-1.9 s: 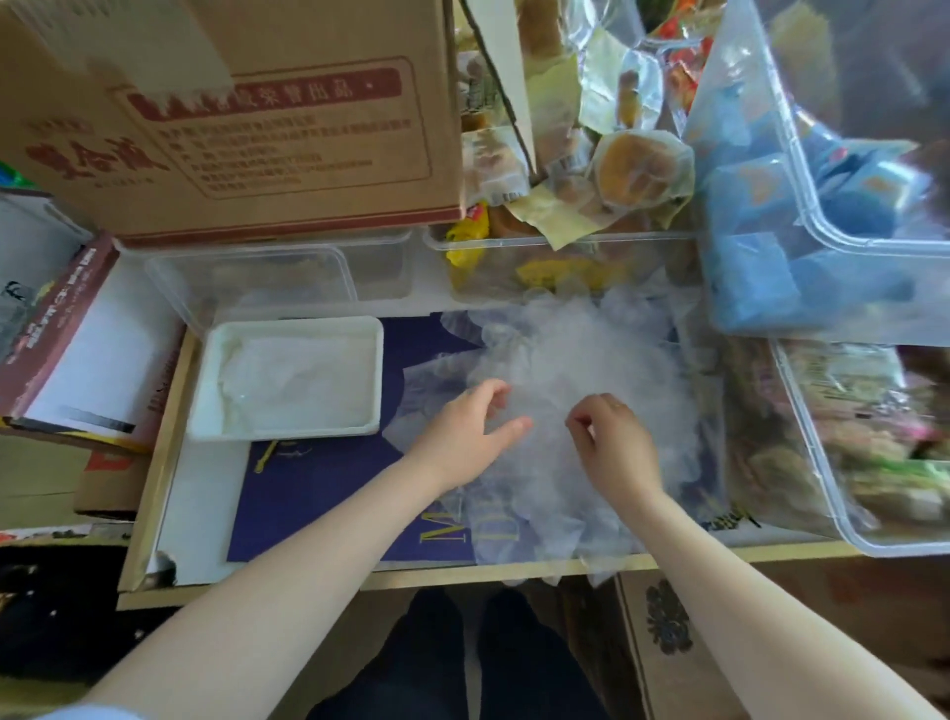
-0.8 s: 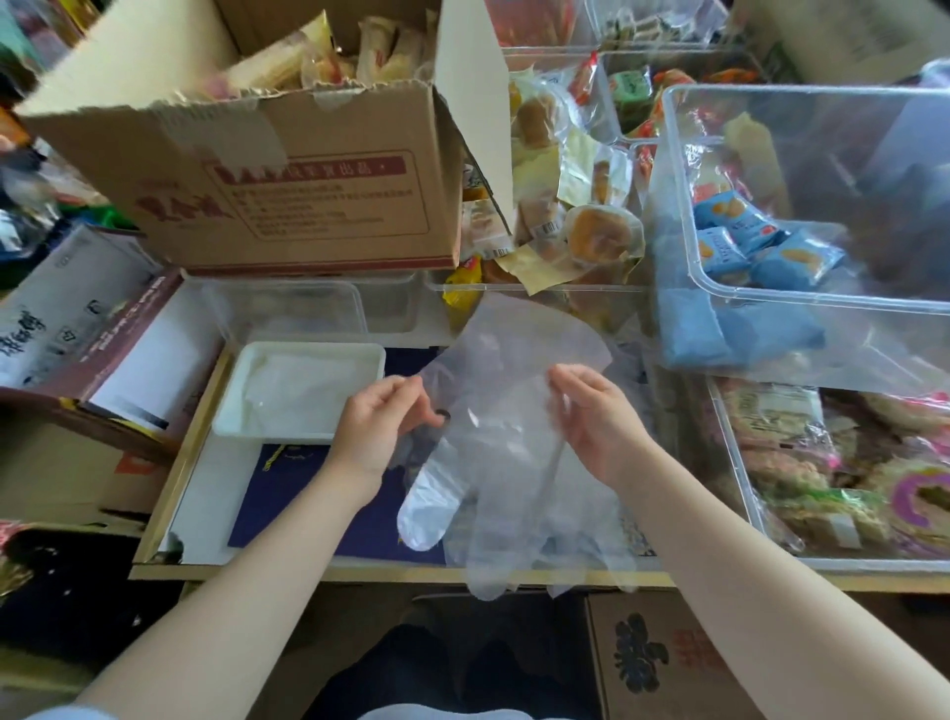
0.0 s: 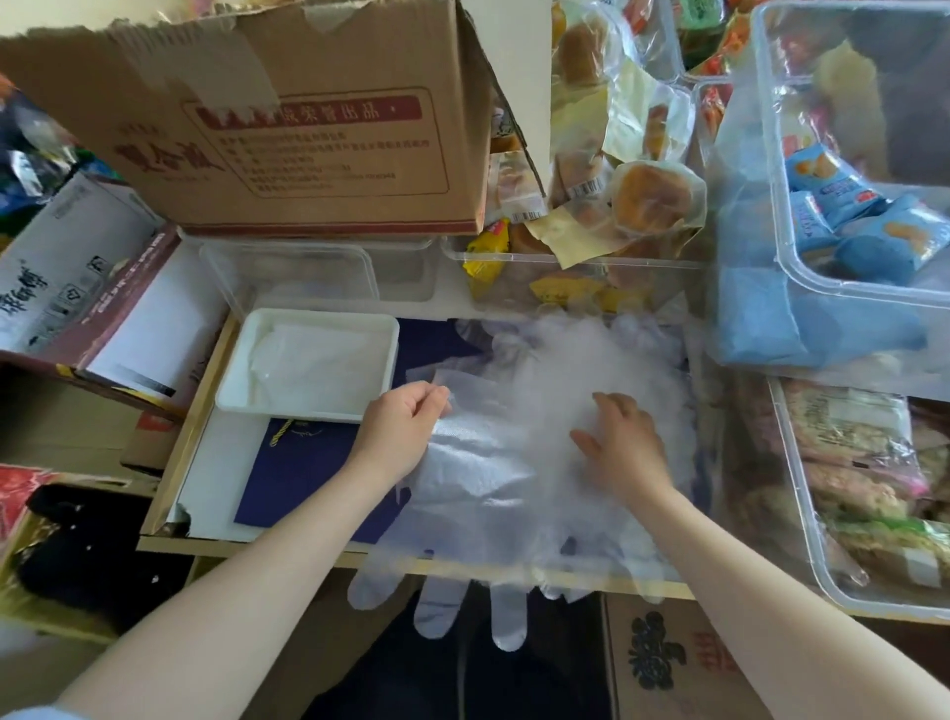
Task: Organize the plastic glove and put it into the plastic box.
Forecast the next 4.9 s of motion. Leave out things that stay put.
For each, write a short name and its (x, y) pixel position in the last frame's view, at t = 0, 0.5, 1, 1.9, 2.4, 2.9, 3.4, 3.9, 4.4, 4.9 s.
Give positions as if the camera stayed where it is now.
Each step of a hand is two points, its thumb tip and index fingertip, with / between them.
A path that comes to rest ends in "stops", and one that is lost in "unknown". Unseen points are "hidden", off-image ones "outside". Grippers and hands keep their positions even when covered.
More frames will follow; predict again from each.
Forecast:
clear plastic glove stack: (468, 490) (478, 513) (494, 470) (427, 408) (421, 368) (492, 440) (518, 408) (444, 433) (385, 494) (430, 507)
clear plastic glove: (579, 401) (571, 413) (564, 394) (576, 347) (546, 474) (557, 422) hidden hidden hidden hidden
clear plastic glove: hidden hidden hidden hidden hidden hidden hidden hidden (556, 422) (515, 393)
left hand: (441, 383)/(451, 406) (487, 440)/(489, 452) (521, 385)/(535, 388) (369, 321)/(384, 337) (418, 290)/(452, 301) (503, 338)/(552, 361) (475, 334)/(493, 337) (378, 323)/(400, 338) (409, 409)/(419, 413) (454, 436)/(475, 438)
right hand: (576, 428)/(592, 401) (588, 419)/(591, 420) (567, 394)/(576, 357) (642, 245)/(628, 242) (608, 342)/(604, 341) (578, 316)/(590, 334) (561, 324)/(580, 307) (530, 445)/(521, 444) (576, 437)/(576, 444) (496, 398)/(507, 407)

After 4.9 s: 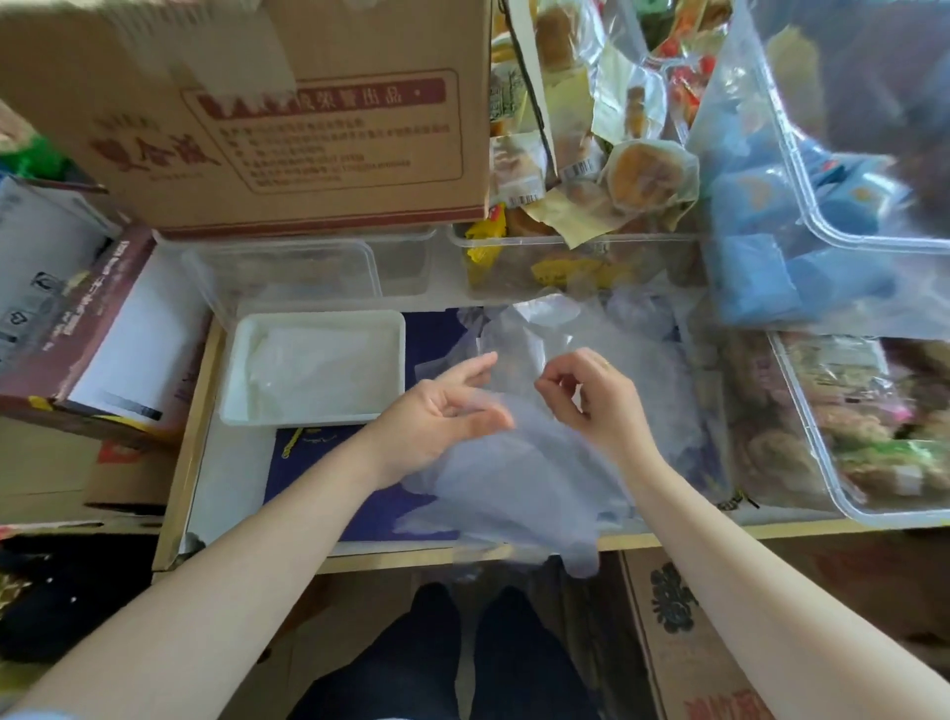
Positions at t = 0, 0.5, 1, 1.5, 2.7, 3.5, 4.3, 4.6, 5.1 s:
clear plastic glove stack: (497, 490) (433, 482) (399, 479) (439, 456) (397, 338) (428, 406) (411, 395) (413, 389) (449, 364)
clear plastic glove: (549, 371) (498, 376) (499, 423) (520, 340) (533, 360) hidden hidden hidden hidden
left hand: (513, 418)/(528, 418) (476, 396)/(486, 405) (442, 432)/(438, 431) (403, 406)/(435, 400) (326, 270)/(357, 290) (423, 308)/(457, 327) (423, 335)/(457, 338) (394, 308)/(432, 331) (380, 370)/(375, 374)
right hand: (537, 378)/(546, 386) (525, 396)/(537, 371) (450, 367)/(475, 371) (569, 277)/(535, 258) (570, 293)/(638, 171) (434, 303)/(426, 338) (478, 311)/(531, 264) (463, 337)/(469, 329) (503, 324)/(512, 330)

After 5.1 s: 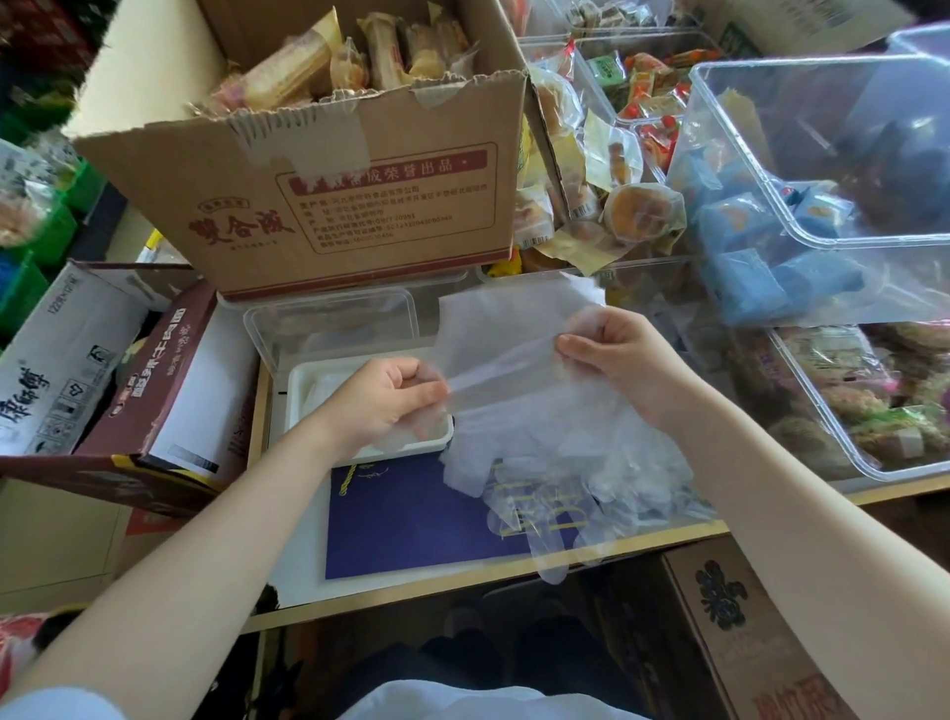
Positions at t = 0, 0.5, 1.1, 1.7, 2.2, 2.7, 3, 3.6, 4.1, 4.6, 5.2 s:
clear plastic glove stack: (512, 379) (489, 433) (454, 462) (510, 461) (525, 494) (507, 471) (512, 464) (526, 465) (454, 428) (571, 432) (623, 418)
clear plastic glove: hidden hidden (598, 412) (578, 408) (582, 425) (560, 436) (564, 460) (574, 414) (629, 364) (636, 406) hidden
left hand: (450, 391)/(447, 395) (439, 340)/(454, 340) (449, 383)/(462, 387) (526, 388)/(539, 400) (526, 423)/(540, 437) (499, 397)/(520, 403) (506, 399)/(527, 403) (517, 374)/(526, 390) (431, 354)/(432, 351) (557, 322)/(569, 326) (597, 339)/(627, 349)
right hand: (554, 340)/(565, 342) (512, 402)/(514, 383) (603, 419)/(626, 402) (600, 396)/(594, 403) (584, 413)/(581, 416) (591, 448)/(583, 449) (570, 405)/(600, 354) (556, 387)/(557, 395) (674, 306)/(676, 314) (647, 359)/(638, 366) (642, 339)/(652, 342)

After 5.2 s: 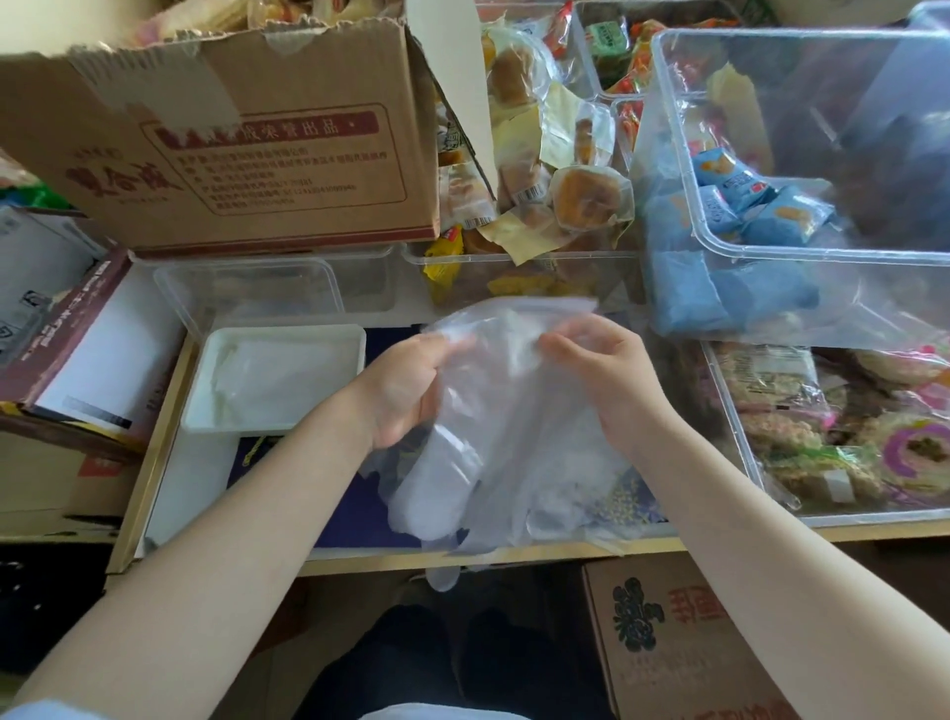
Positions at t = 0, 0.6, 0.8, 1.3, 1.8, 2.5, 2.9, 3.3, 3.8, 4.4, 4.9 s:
clear plastic glove stack: (497, 423) (496, 431) (496, 430) (489, 413) (461, 442) (425, 477) (446, 486) (516, 463) (470, 435) (351, 407) (458, 412)
clear plastic glove: hidden hidden hidden hidden hidden (554, 417) (552, 404) (577, 385) (551, 379) (546, 403) (544, 448)
left hand: (476, 334)/(512, 349) (461, 372)/(488, 364) (469, 366)/(501, 363) (432, 405)/(443, 405) (386, 358)/(402, 361) (405, 388)/(417, 395) (458, 400)/(468, 407) (529, 362)/(551, 365) (442, 331)/(466, 337) (327, 306)/(335, 317) (435, 295)/(456, 296)
right hand: (533, 339)/(544, 344) (519, 365)/(528, 374) (512, 351)/(521, 319) (521, 379)/(517, 388) (471, 442)/(474, 417) (564, 429)/(584, 407) (566, 380)/(571, 387) (532, 350)/(532, 349) (541, 352)/(562, 335) (526, 307)/(547, 317) (481, 368)/(474, 386)

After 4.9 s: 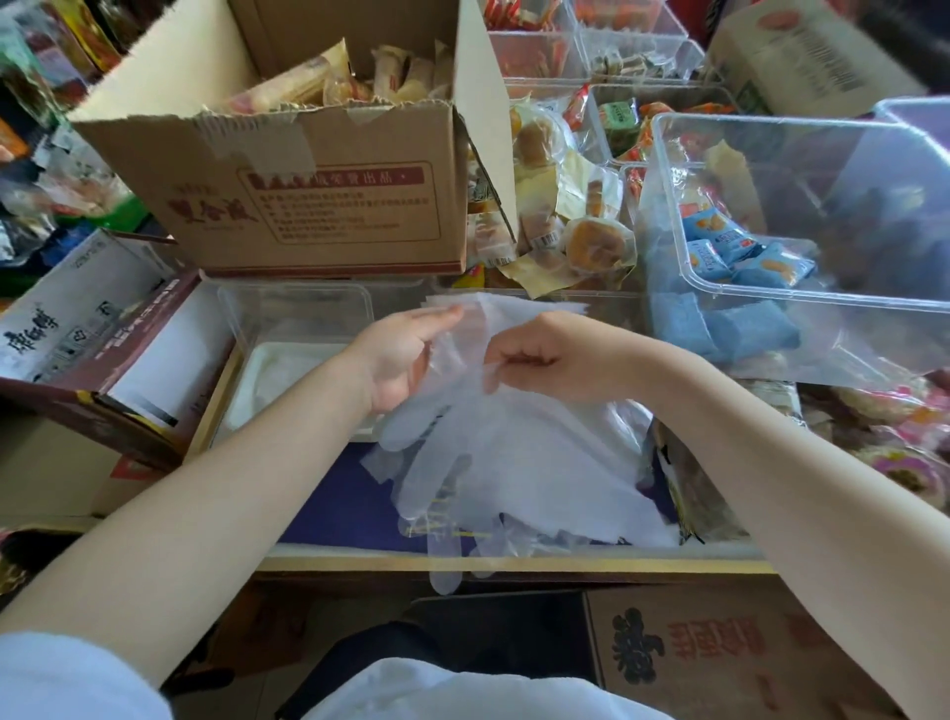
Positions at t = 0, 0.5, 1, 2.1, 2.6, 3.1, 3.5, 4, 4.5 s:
clear plastic glove stack: (475, 416) (509, 436) (518, 440) (483, 401) (442, 405) (431, 455) (421, 411) (414, 425) (419, 434)
left hand: (462, 314)/(480, 316) (499, 327)/(524, 352) (509, 385)/(532, 390) (438, 337)/(454, 339) (387, 344)/(396, 344) (396, 393)/(398, 408) (382, 367)/(392, 368) (403, 364)/(404, 378) (389, 365)/(395, 374)
right hand: (499, 372)/(492, 388) (510, 356)/(499, 342) (514, 383)/(512, 359) (522, 381)/(519, 384) (467, 395)/(489, 400) (483, 463)/(486, 460) (442, 510)/(443, 493) (446, 386)/(500, 350) (469, 400)/(473, 409)

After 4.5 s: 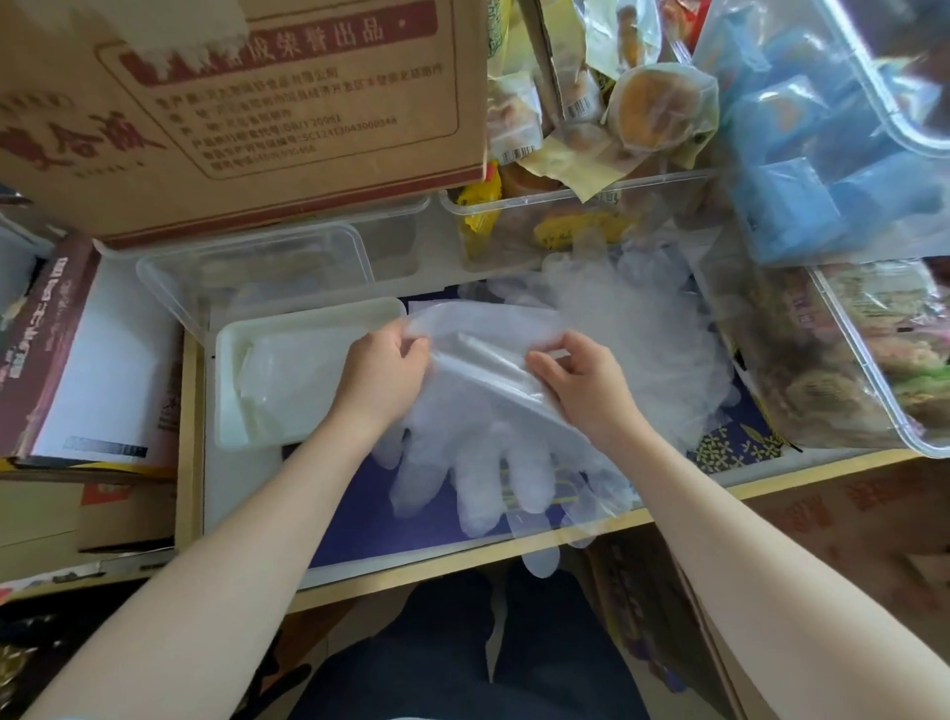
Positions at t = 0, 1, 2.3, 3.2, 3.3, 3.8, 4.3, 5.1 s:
clear plastic glove stack: (475, 408) (585, 438) (630, 436) (478, 441) (488, 414) (631, 367) (659, 355) (553, 387)
clear plastic glove: hidden (644, 316) (705, 312) (686, 331) (723, 335) (693, 361) hidden hidden
left hand: (416, 330)/(424, 338) (632, 338)/(617, 345) (618, 342)/(649, 326) (454, 318)/(470, 321) (448, 308)/(467, 312) (577, 209)/(595, 206) (565, 214)/(623, 285) (478, 328)/(488, 322)
right hand: (527, 354)/(534, 363) (670, 337)/(673, 348) (814, 281)/(712, 282) (710, 197)/(716, 215) (736, 192)/(741, 216) (722, 172)/(747, 211) (691, 219)/(725, 233) (607, 361)/(586, 347)

